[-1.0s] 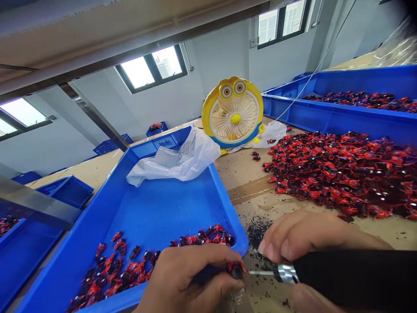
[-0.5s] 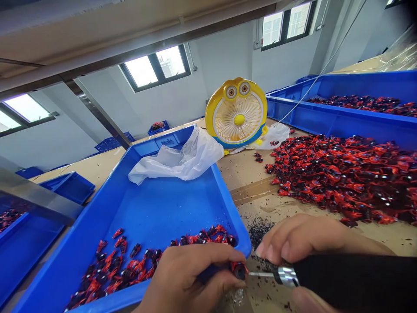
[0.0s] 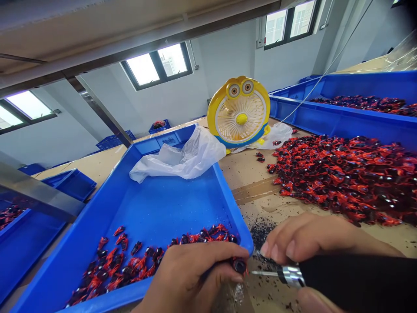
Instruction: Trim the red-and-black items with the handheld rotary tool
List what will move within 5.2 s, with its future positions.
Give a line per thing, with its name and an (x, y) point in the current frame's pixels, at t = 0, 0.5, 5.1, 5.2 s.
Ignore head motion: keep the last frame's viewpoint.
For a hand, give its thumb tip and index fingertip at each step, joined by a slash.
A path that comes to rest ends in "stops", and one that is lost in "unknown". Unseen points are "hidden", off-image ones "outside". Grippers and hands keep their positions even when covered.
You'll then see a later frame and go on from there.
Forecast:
black handheld rotary tool: (351, 281) (356, 284) outside hidden
small red-and-black plastic item: (238, 265) (239, 275) (237, 242) (238, 244)
left hand: (241, 263)/(252, 258) (229, 272)/(244, 270) (254, 252)/(253, 223) (248, 256)/(248, 220)
right hand: (296, 280)/(288, 262) (291, 286)/(286, 259) (346, 292)/(332, 263) (340, 294)/(321, 265)

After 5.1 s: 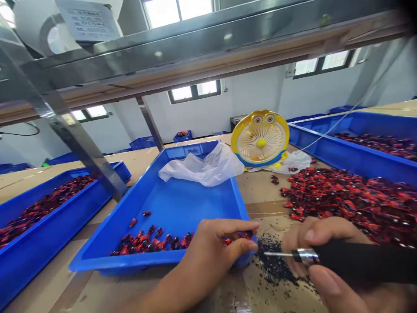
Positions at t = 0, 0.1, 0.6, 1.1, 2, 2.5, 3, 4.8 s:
black handheld rotary tool: (355, 262) (364, 259) (346, 241) (336, 255) (325, 257) (328, 258) (327, 253) hidden
small red-and-black plastic item: (246, 237) (247, 239) (250, 246) (253, 249) (253, 249) (254, 250) (254, 247) (256, 251)
left hand: (258, 247)/(261, 226) (254, 250)/(257, 223) (245, 250)/(262, 235) (252, 251)/(268, 256) (257, 256)/(269, 252) (255, 252)/(265, 252) (258, 252)/(272, 246) (265, 260)/(272, 256)
right hand: (313, 259)/(310, 247) (308, 256)/(302, 245) (289, 238)/(286, 229) (270, 252)/(279, 238) (268, 246)/(273, 237) (266, 249)/(272, 240) (263, 249)/(271, 239) unknown

